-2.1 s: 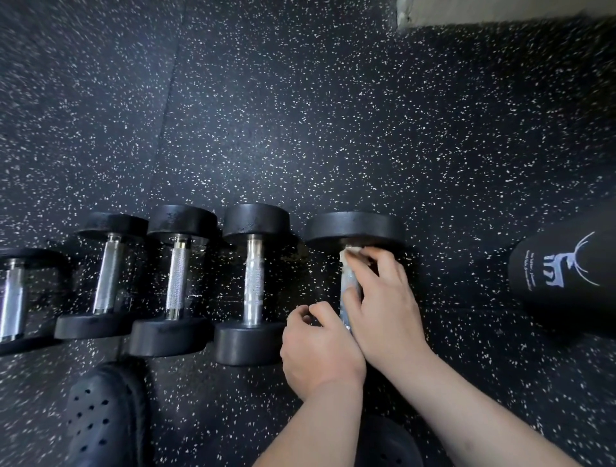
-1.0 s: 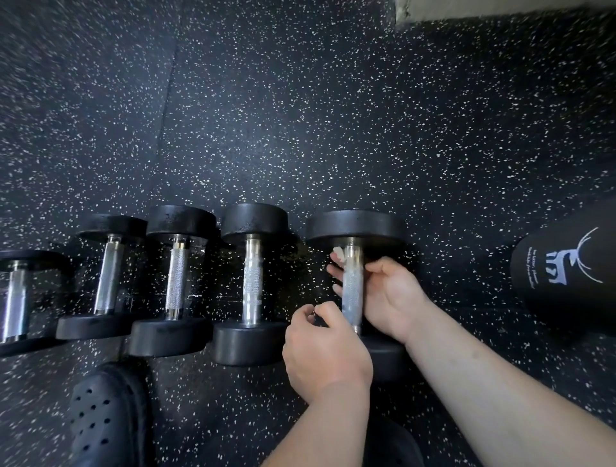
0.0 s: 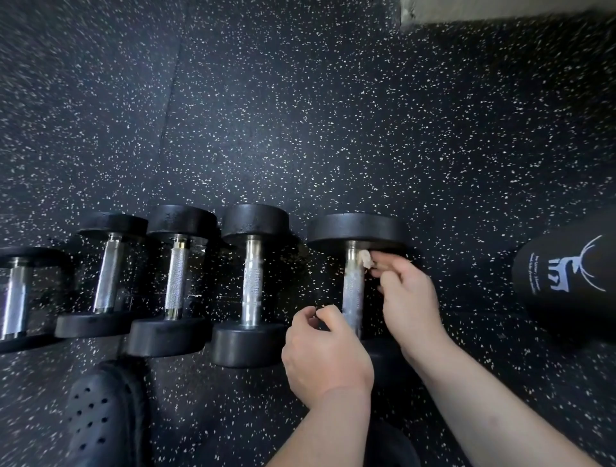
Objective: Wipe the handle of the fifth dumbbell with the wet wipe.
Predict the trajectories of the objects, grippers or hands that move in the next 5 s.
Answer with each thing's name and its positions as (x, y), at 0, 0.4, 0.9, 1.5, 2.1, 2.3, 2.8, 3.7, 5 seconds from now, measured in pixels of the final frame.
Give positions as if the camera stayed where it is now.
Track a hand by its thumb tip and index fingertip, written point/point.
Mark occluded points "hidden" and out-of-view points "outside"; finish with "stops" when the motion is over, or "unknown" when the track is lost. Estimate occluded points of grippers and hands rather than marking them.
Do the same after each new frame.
small white wet wipe: (365, 258) (340, 257) (337, 265) (360, 261) (367, 260) (341, 264) (367, 268) (353, 270) (340, 269)
right hand: (384, 273)/(366, 253) (348, 294)/(343, 267) (358, 293)/(354, 258) (366, 285)/(358, 251) (363, 258)/(360, 265) (369, 260)/(347, 265) (385, 260)/(358, 264) (381, 266)/(354, 271) (358, 282)/(355, 275)

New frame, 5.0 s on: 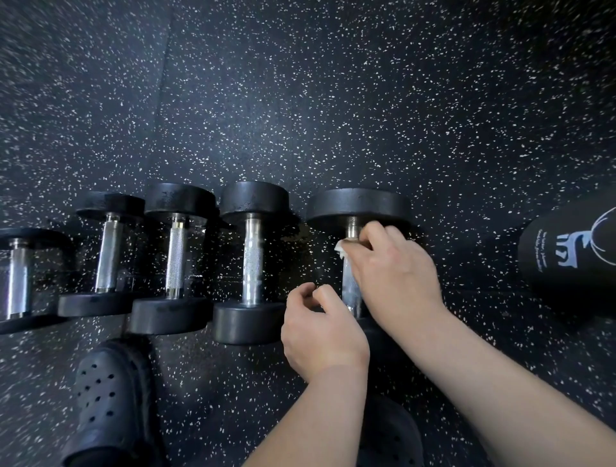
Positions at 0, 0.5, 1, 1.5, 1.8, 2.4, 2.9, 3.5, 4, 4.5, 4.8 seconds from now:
small white wet wipe: (341, 247) (342, 254) (342, 258) (347, 259) (359, 256) (343, 264) (345, 269) (344, 273) (356, 263) (346, 269) (335, 271)
left hand: (313, 291)/(314, 282) (312, 291)/(314, 282) (311, 290)/(314, 281) (310, 292)/(313, 281) (304, 294)/(306, 280) (301, 295)/(301, 282) (306, 295)/(303, 282) (304, 296)/(300, 282) (305, 294)/(301, 280) stops
right hand: (359, 260)/(357, 252) (357, 259)/(353, 254) (358, 274)/(350, 251) (356, 261)/(353, 257) (363, 261)/(358, 255) (363, 267)/(350, 258) (369, 238)/(334, 260) (376, 250)/(354, 263) (360, 264)/(361, 260) (352, 274)/(352, 267) (335, 274)/(339, 273)

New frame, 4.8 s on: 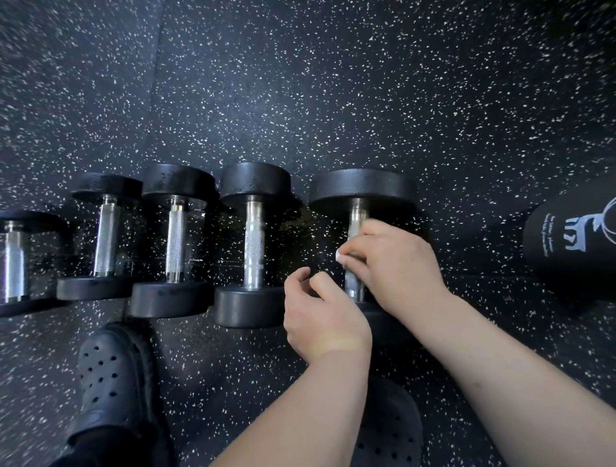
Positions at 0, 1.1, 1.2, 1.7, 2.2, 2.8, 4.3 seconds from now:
small white wet wipe: (339, 255) (343, 264) (342, 263) (347, 267) (348, 264) (342, 275) (345, 276)
left hand: (310, 278)/(308, 265) (304, 289)/(301, 274) stops
right hand: (339, 258)/(342, 257) (370, 235)/(337, 261) (373, 233)/(340, 259) (376, 246)/(348, 259) (354, 267)/(360, 262) (335, 264)/(336, 259) (376, 239)/(354, 262)

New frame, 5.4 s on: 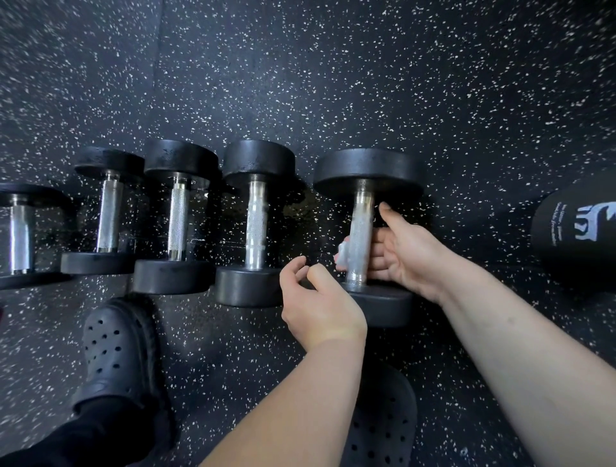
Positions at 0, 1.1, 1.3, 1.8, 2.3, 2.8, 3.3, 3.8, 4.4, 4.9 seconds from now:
small white wet wipe: (343, 254) (350, 254) (341, 263) (365, 259) (345, 266) (345, 267) (357, 271) (353, 274) (347, 278) (343, 277)
right hand: (378, 208)/(343, 246) (353, 258)/(360, 254) (331, 253)/(339, 246) (372, 271)/(376, 258) (375, 216)/(344, 252) (390, 209)/(346, 257) (385, 238)/(366, 259) (356, 281)/(365, 273) (351, 262)/(325, 262) (353, 262)/(327, 263)

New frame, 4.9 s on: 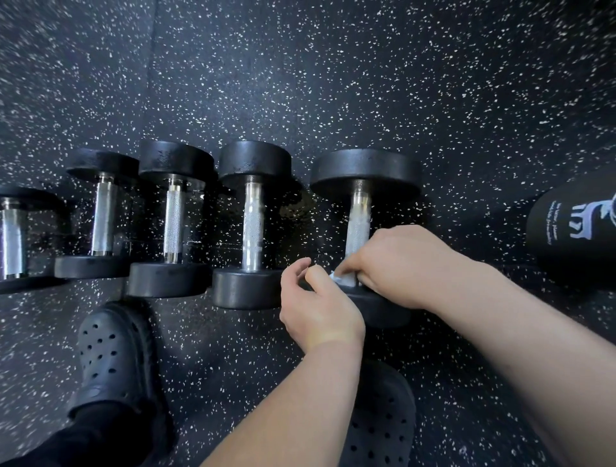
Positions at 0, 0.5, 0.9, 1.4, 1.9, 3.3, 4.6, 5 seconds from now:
small white wet wipe: (341, 278) (342, 279) (360, 281) (369, 279) (341, 275) (352, 279) (366, 280) (345, 246)
right hand: (350, 263)/(324, 264) (347, 264)/(323, 266) (374, 282)/(364, 284) (372, 277)/(375, 263) (371, 282)/(359, 251) (352, 283)/(348, 274) (369, 284)/(369, 279) (365, 255)/(345, 235)

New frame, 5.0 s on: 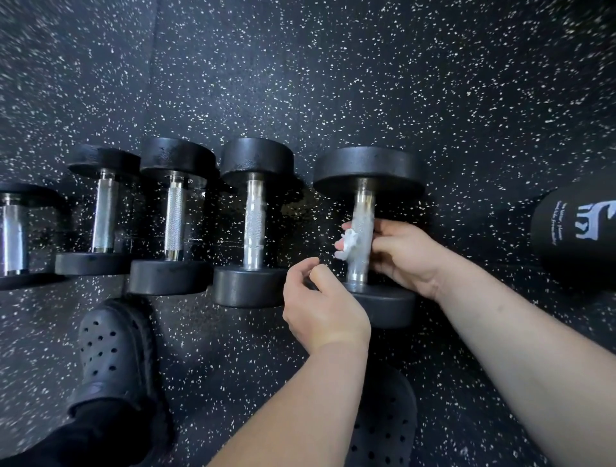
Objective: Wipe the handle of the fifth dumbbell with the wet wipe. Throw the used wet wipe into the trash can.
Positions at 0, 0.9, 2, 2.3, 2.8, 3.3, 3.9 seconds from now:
small white wet wipe: (347, 245) (345, 244) (362, 252) (486, 220) hidden hidden outside
left hand: (311, 274)/(320, 258) (312, 271)/(321, 258) (360, 259)/(343, 249) (520, 231)/(452, 202) unknown
right hand: (368, 254)/(347, 234) (349, 242)/(357, 246) (361, 252)/(361, 254) (488, 208)/(490, 208) unknown

